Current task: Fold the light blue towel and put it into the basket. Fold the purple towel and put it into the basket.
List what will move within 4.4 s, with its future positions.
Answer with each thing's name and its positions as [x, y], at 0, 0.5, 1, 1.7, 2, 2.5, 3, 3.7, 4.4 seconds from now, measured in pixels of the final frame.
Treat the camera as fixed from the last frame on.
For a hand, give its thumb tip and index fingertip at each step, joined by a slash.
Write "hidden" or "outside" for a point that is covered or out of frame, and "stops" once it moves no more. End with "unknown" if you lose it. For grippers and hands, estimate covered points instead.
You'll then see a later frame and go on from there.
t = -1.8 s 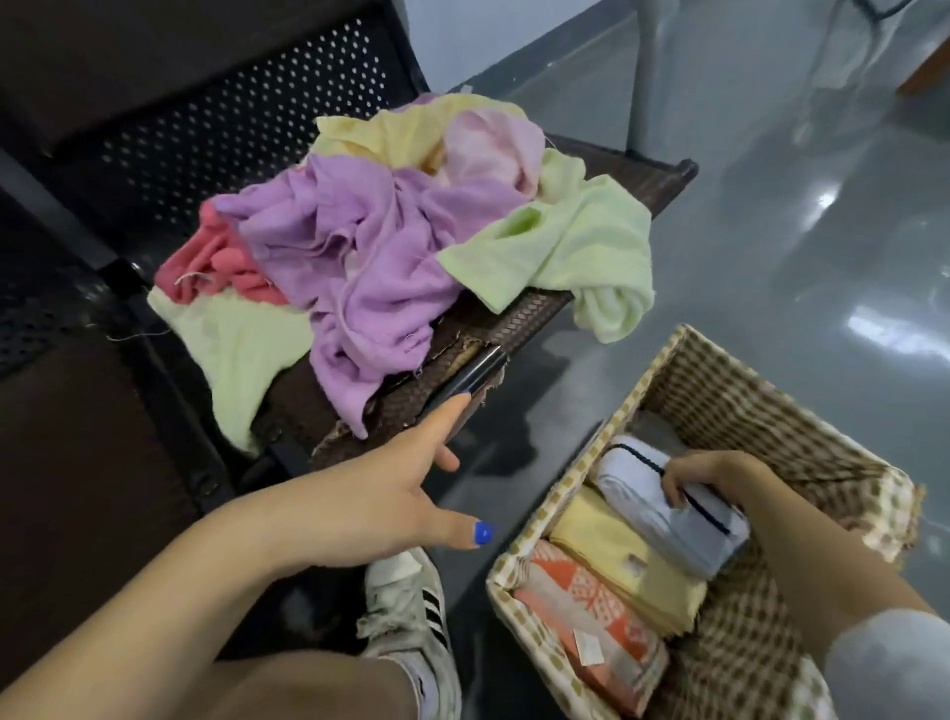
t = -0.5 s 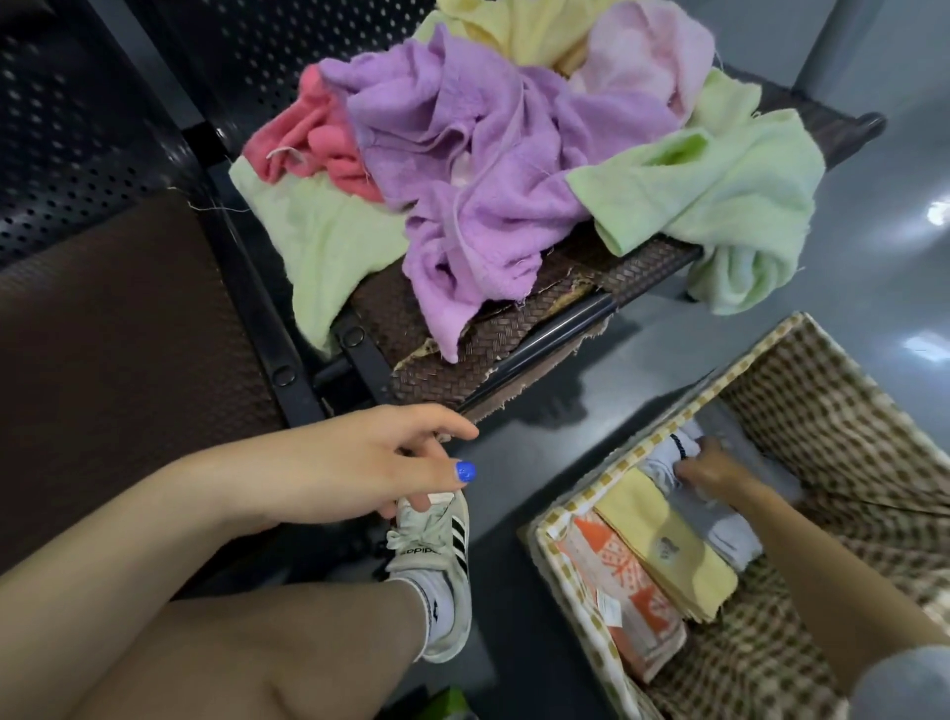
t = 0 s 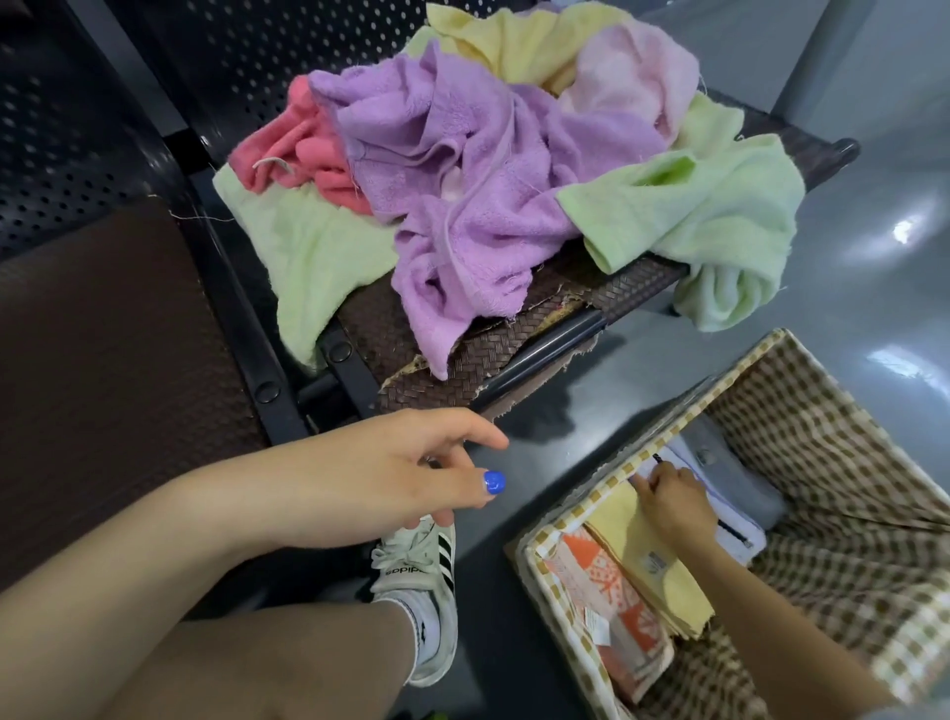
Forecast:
light blue towel with dark stripe: [712, 502] [672, 475] hidden hidden hidden hidden hidden hidden hidden
purple towel: [475, 200] [475, 200] [475, 200] [475, 200] [490, 194] [217, 161] outside outside [40, 453]
left hand: [504, 495]/[528, 450] [539, 470]/[554, 439] [97, 322]/[102, 321] outside outside outside outside outside outside
right hand: [639, 472]/[655, 492] [680, 469]/[669, 472] [401, 165]/[344, 138] [438, 283]/[477, 233] [514, 236]/[568, 207] [21, 17]/[23, 111] outside outside [186, 314]/[185, 338]

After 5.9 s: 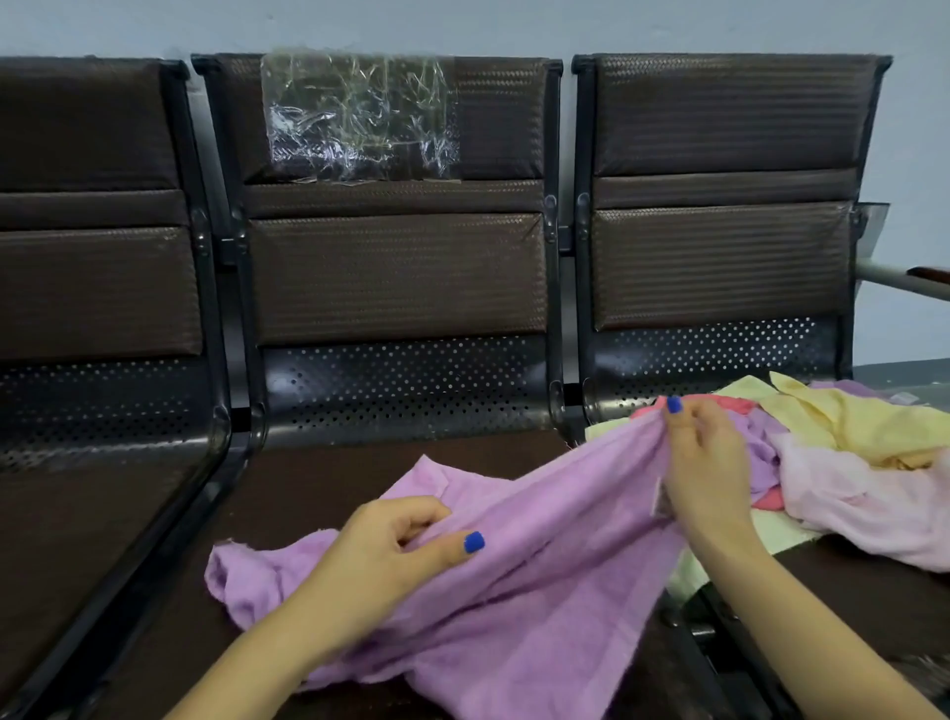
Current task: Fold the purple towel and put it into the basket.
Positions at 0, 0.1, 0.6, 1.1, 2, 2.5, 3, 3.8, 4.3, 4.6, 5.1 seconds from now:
purple towel: [512, 579] [526, 577] [490, 578] [471, 580] [516, 596] [548, 570] [553, 568] [523, 580] [518, 638] [500, 634] [499, 640]
left hand: [490, 548]/[446, 552] [462, 546]/[422, 547] [462, 538]/[450, 543] [467, 524]/[460, 533] [468, 593]/[453, 580] [390, 580]/[376, 566] [350, 526]/[367, 520] [309, 474]/[306, 430] [467, 565]/[479, 561] [474, 591]/[484, 577] [511, 617]/[489, 625]
right hand: [674, 395]/[666, 429] [724, 409]/[708, 439] [554, 452]/[556, 463] [489, 496]/[530, 521] [578, 452]/[584, 472] [733, 441]/[733, 474] [785, 456]/[778, 473] [608, 536]/[620, 533] [488, 583]/[482, 578] [478, 560]/[475, 556] [483, 576]/[462, 570]

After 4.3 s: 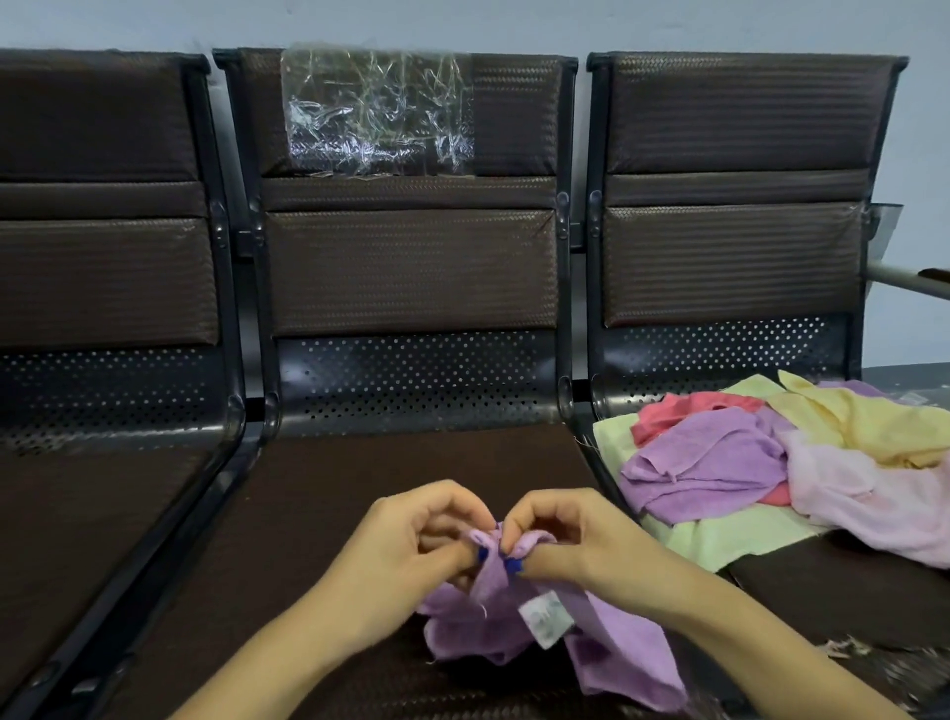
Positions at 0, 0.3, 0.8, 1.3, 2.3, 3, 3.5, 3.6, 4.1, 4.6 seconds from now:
purple towel: [534, 616] [516, 609] [515, 615] [503, 612] [499, 600] [503, 591] [525, 588] [526, 584] [529, 572] [529, 554]
left hand: [484, 547]/[498, 541] [494, 569]/[503, 556] [530, 593]/[509, 601] [503, 550]/[518, 502] [538, 552]/[507, 539] [539, 527]/[522, 533] [542, 534]/[522, 523] [539, 540]/[527, 533] [525, 549]/[521, 560] [491, 517]/[472, 514]
right hand: [504, 564]/[500, 559] [498, 539]/[495, 536] [502, 555]/[483, 548] [479, 521]/[512, 509] [507, 516]/[498, 513] [525, 542]/[512, 479] [531, 507]/[532, 503] [540, 499]/[534, 497] [592, 454]/[582, 445] [644, 416]/[649, 409]

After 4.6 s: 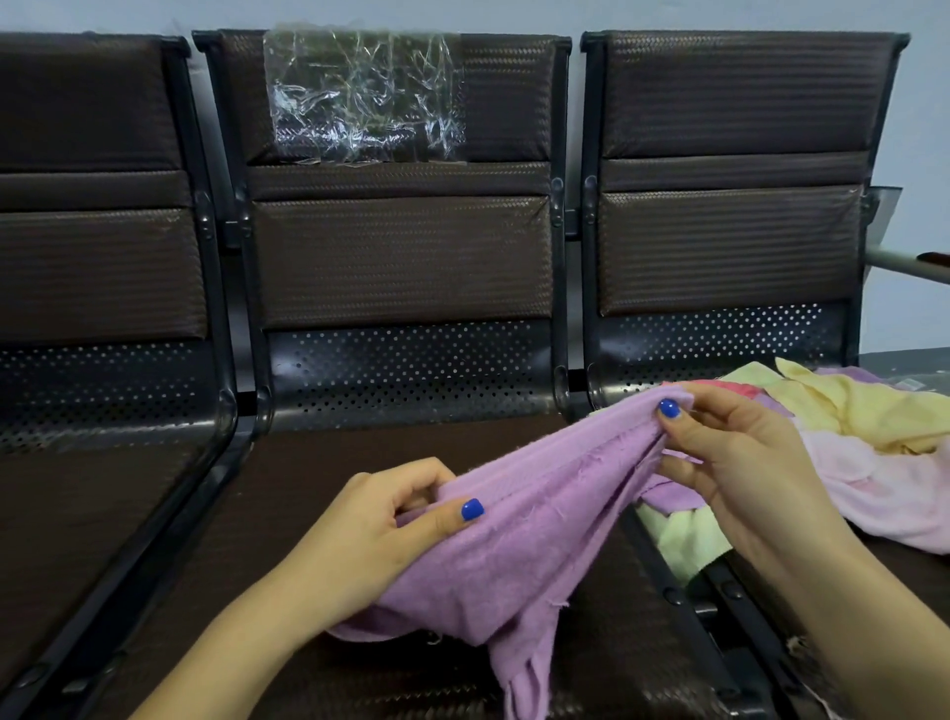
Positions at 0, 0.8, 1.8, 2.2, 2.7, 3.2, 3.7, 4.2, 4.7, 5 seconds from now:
purple towel: [520, 549] [541, 559] outside [471, 678] [448, 572] [436, 513] [438, 551] [433, 569] [432, 554] [427, 539]
left hand: [481, 511]/[463, 508] [412, 555]/[389, 536] [77, 473]/[103, 499] [248, 544]/[253, 556] [296, 486]/[306, 486] [346, 455]/[297, 397] [335, 557]/[361, 534] [317, 661]/[240, 719] [300, 641]/[267, 656] [235, 583]/[256, 590]
right hand: [639, 406]/[645, 398] [744, 398]/[738, 383] [822, 448]/[774, 417] [649, 505]/[642, 504] [578, 435]/[571, 431] [539, 416]/[536, 419] [516, 538]/[514, 523] [585, 652]/[643, 632] [609, 621]/[623, 616] [608, 593]/[619, 580]

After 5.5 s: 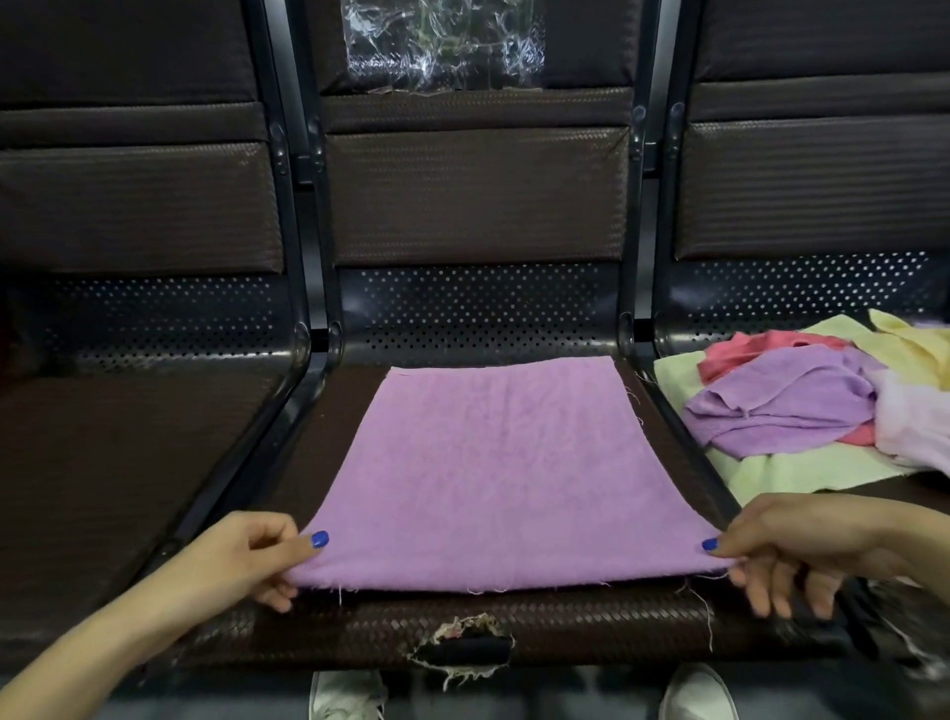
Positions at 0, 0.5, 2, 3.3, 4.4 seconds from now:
purple towel: [508, 475] [513, 495] [510, 456] [539, 530] [533, 522]
left hand: [324, 549]/[280, 569] [361, 545]/[362, 550] [336, 501]/[335, 528] [374, 479]/[368, 491] [365, 483]/[359, 470]
right hand: [697, 557]/[739, 582] [668, 551]/[725, 549] [677, 462]/[658, 460] [669, 434]/[679, 449] [672, 464]/[682, 462]

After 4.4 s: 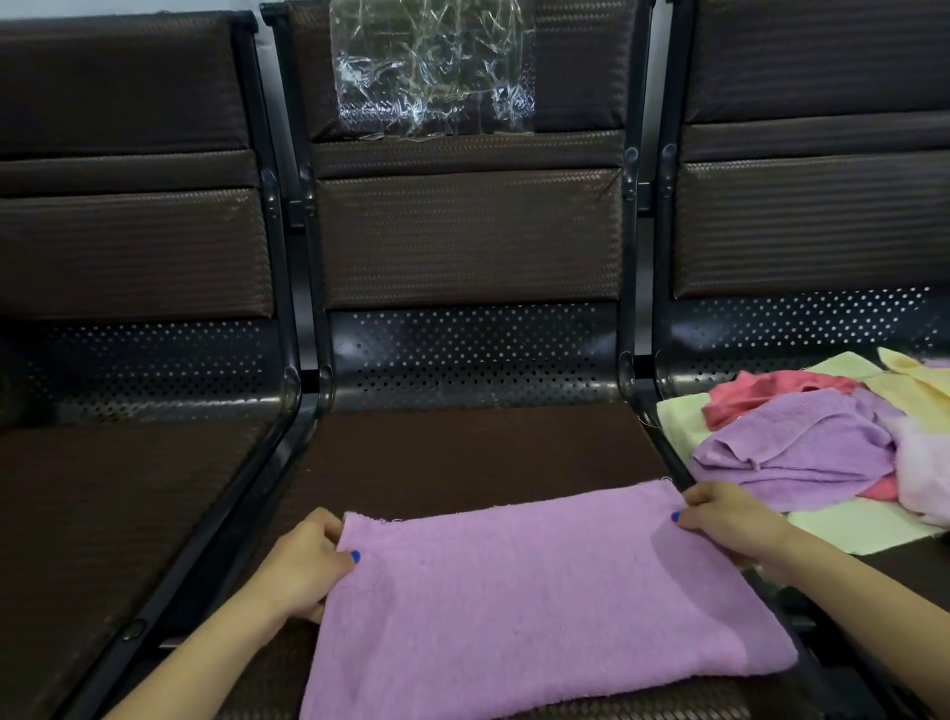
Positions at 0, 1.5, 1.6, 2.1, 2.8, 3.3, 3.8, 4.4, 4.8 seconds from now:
purple towel: [531, 597] [533, 607] [525, 604] [479, 612] [418, 608] [415, 617] stops
left hand: [349, 551]/[343, 536] [356, 549]/[346, 501] [333, 523]/[316, 487] [333, 516]/[340, 494] [338, 591]/[353, 571] [361, 546]/[352, 564] [341, 555]/[359, 562] [336, 625]/[338, 610] [346, 623]/[329, 614]
right hand: [680, 524]/[691, 523] [694, 587]/[718, 583] [693, 587]/[717, 592] [579, 486]/[580, 491] [340, 640]/[322, 607] outside/[455, 656] [527, 690]/[460, 686] [501, 705]/[457, 683] [504, 664]/[527, 686]

